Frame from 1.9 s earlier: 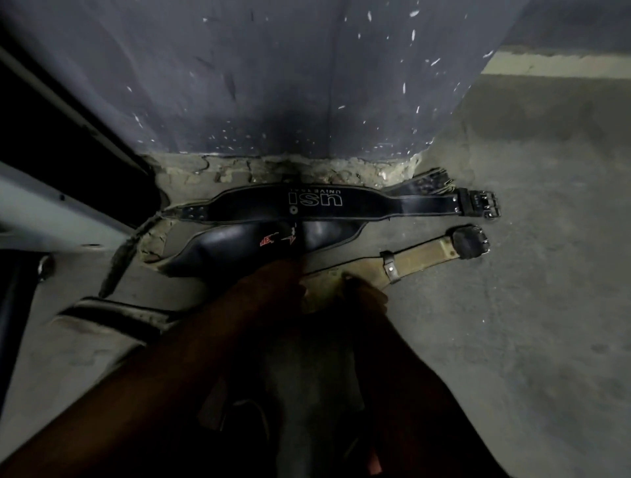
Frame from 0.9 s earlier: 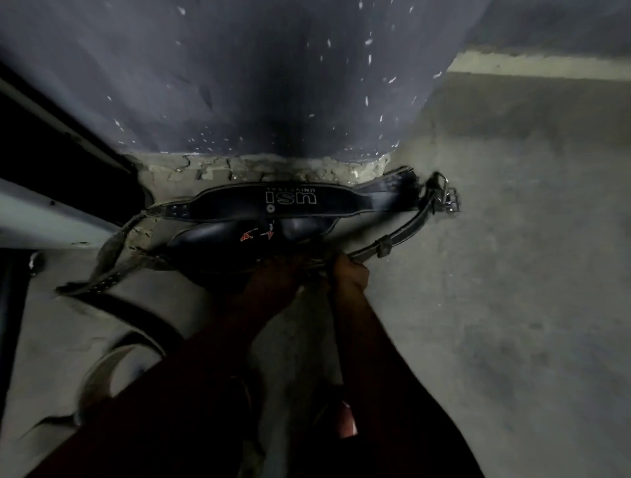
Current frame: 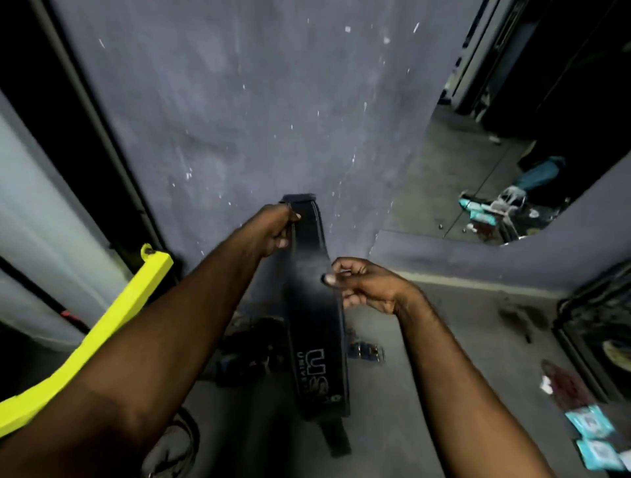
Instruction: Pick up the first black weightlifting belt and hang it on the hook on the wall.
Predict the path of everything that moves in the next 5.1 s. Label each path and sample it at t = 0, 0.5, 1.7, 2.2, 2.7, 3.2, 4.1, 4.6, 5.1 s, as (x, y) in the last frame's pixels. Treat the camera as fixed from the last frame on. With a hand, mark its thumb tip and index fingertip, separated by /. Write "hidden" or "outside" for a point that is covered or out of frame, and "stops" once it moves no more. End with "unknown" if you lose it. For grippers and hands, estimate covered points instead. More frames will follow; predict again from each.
black USI weightlifting belt with tan lining: (315, 345) (294, 256) (259, 160) (261, 138) (260, 138) (243, 136) (242, 167) (268, 137) (270, 133)
left hand: (298, 219)/(300, 219) (301, 124)/(312, 96) outside outside outside outside (263, 101)/(252, 49) (269, 148)/(256, 101) (253, 221)/(259, 186)
right hand: (324, 280)/(330, 274) (324, 121)/(333, 127) (257, 91)/(272, 81) (271, 150)/(280, 129) (279, 188)/(293, 158) (251, 62)/(268, 51) outside outside outside

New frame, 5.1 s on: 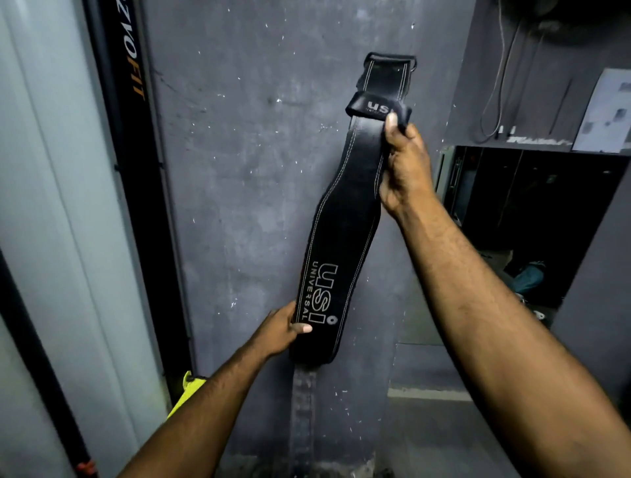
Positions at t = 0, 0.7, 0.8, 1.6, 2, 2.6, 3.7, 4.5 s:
black USI weightlifting belt with tan lining: (329, 268) (337, 347) (338, 358) (306, 375) (332, 298) (355, 185) (349, 206) (354, 205)
left hand: (309, 330)/(311, 303) (325, 228)/(327, 224) (333, 230)/(335, 227) (316, 211)/(307, 175) (344, 138)/(334, 98) outside (354, 146)/(348, 136) (348, 198)/(337, 186)
right hand: (379, 127)/(377, 120) (335, 197)/(336, 201) (343, 200)/(342, 196) (327, 233)/(347, 177) (355, 161)/(375, 102) (388, 22)/outside (358, 134)/(358, 139) (352, 196)/(366, 188)

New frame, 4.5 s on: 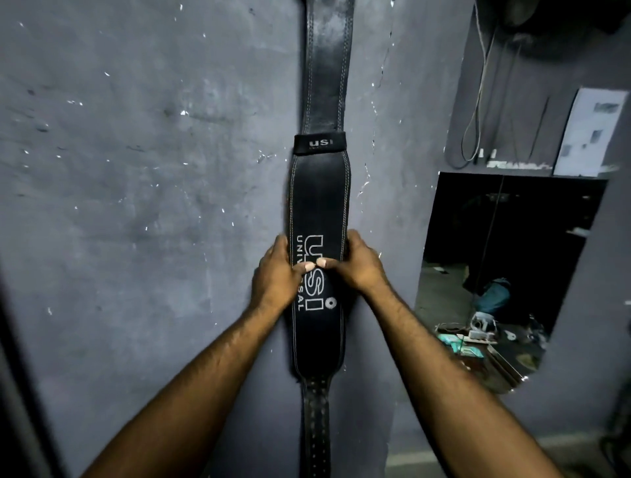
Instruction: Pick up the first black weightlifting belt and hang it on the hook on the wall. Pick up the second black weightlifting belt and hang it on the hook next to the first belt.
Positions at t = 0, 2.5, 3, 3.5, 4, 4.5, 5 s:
left hand: (310, 261)/(292, 242) outside unknown
right hand: (316, 258)/(336, 243) outside unknown

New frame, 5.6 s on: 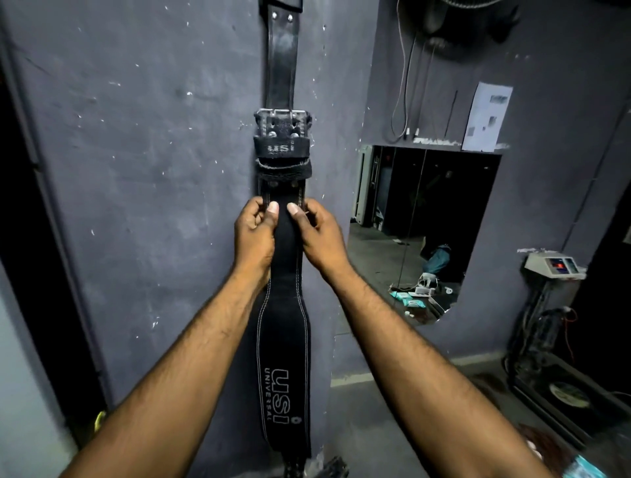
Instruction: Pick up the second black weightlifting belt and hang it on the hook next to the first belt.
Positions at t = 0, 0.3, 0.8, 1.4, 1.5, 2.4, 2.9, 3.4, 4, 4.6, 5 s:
black USI weightlifting belt: (284, 365) (292, 360) (301, 347) (302, 345) (306, 346) (279, 340) (279, 353) (275, 346) (277, 333) (305, 375) (315, 374)
left hand: (277, 203)/(279, 206) (267, 185)/(266, 199) (249, 155)/(248, 168) (253, 143)/(251, 154) (252, 143)/(251, 155) (233, 124)/(239, 133) (289, 222)/(279, 200) (283, 305)/(279, 278) (264, 353)/(257, 343) (290, 181)/(289, 172) (305, 198)/(291, 174)
right hand: (291, 207)/(301, 223) (284, 214)/(297, 228) (286, 258)/(282, 256) (300, 293)/(300, 279) (303, 294)/(302, 281) (287, 335)/(283, 325) (301, 172)/(301, 161) (305, 166)/(307, 153) (313, 145)/(309, 141) (299, 210)/(296, 199) (315, 215)/(333, 172)

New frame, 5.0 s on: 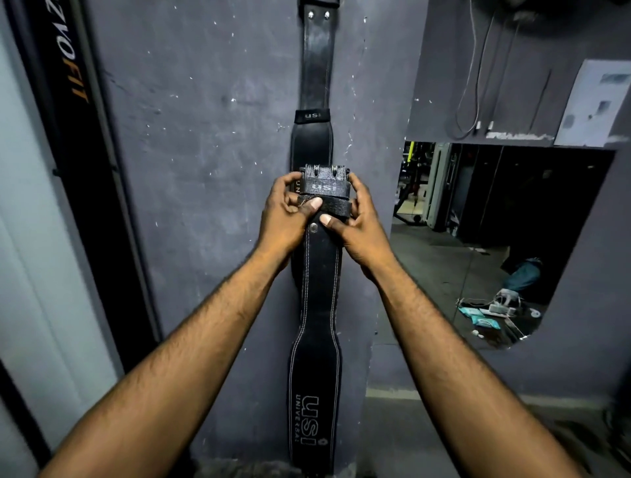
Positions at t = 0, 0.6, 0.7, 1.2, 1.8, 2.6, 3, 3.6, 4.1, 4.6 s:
black USI weightlifting belt: (315, 384) (258, 275) (254, 252) (275, 178) (276, 173) (260, 177) (262, 176) (265, 181) (268, 180) (269, 186)
left hand: (315, 201)/(303, 176) (275, 153)/(257, 119) (272, 129)/(254, 96) outside (277, 31)/(269, 3) (274, 120)/(271, 103) (275, 138)/(270, 129) (278, 176)/(274, 164) (281, 203)/(276, 195) (278, 227)/(276, 219)
right hand: (323, 220)/(348, 174) (278, 168)/(300, 118) (276, 145)/(298, 94) (278, 8)/outside (278, 33)/outside (277, 133)/(287, 125) (282, 149)/(291, 137) (287, 180)/(296, 170) (286, 208)/(299, 192) (284, 234)/(294, 228)

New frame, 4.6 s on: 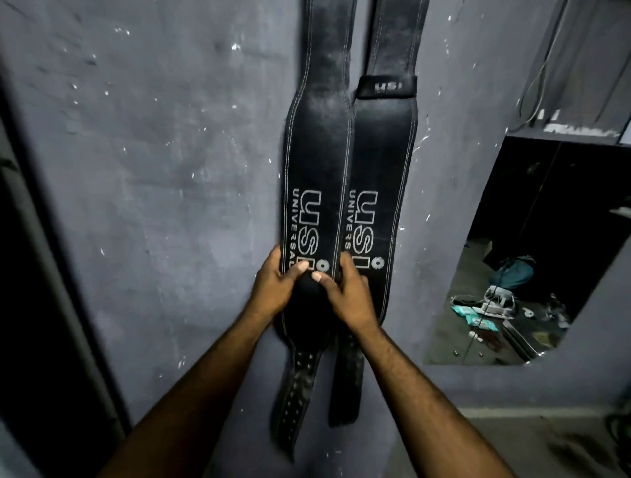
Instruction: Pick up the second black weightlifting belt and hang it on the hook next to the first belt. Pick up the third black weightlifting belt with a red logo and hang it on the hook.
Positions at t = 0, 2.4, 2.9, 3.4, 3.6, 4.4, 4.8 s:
left hand: (306, 264)/(298, 247) outside outside (408, 463)/outside outside (395, 346)/(351, 296) (302, 349)/(288, 292)

